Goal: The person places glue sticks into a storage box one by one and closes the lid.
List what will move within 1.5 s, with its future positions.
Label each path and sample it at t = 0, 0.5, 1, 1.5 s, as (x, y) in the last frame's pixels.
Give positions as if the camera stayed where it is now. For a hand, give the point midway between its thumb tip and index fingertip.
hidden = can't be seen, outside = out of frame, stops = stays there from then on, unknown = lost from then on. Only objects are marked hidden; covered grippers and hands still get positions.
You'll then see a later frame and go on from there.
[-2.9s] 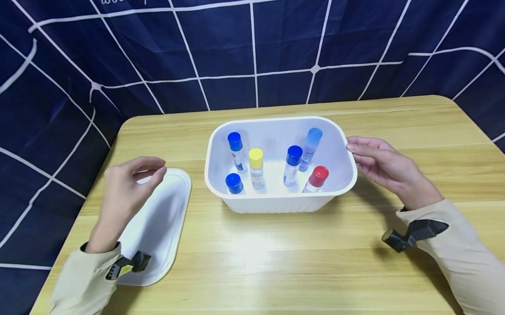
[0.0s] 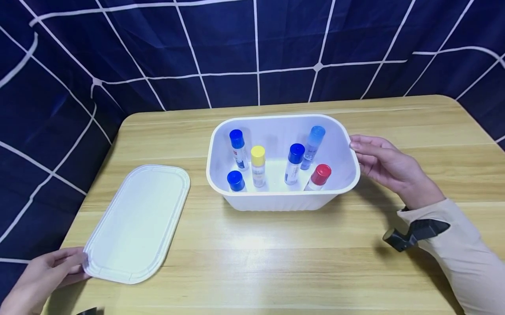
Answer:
white plastic box lid: (140, 222) (143, 219) (141, 206) (140, 185)
left hand: (92, 257) (100, 258) (96, 242) (99, 228)

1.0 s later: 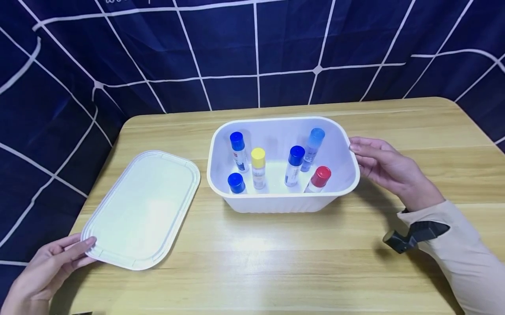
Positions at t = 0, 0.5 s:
white plastic box lid: (142, 208) (141, 187)
left hand: (97, 244) (100, 229)

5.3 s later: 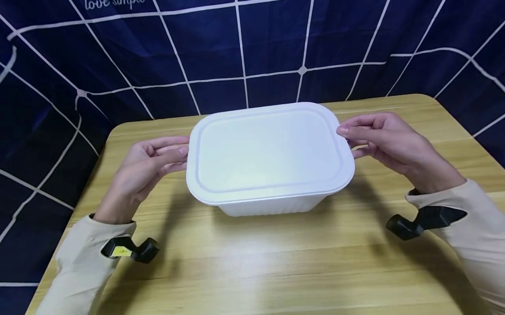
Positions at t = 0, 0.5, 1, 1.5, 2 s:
left hand: (196, 145) (207, 141) (205, 144) (207, 149) (209, 154)
right hand: (348, 132) (344, 131) (340, 131) (341, 130) (338, 137)

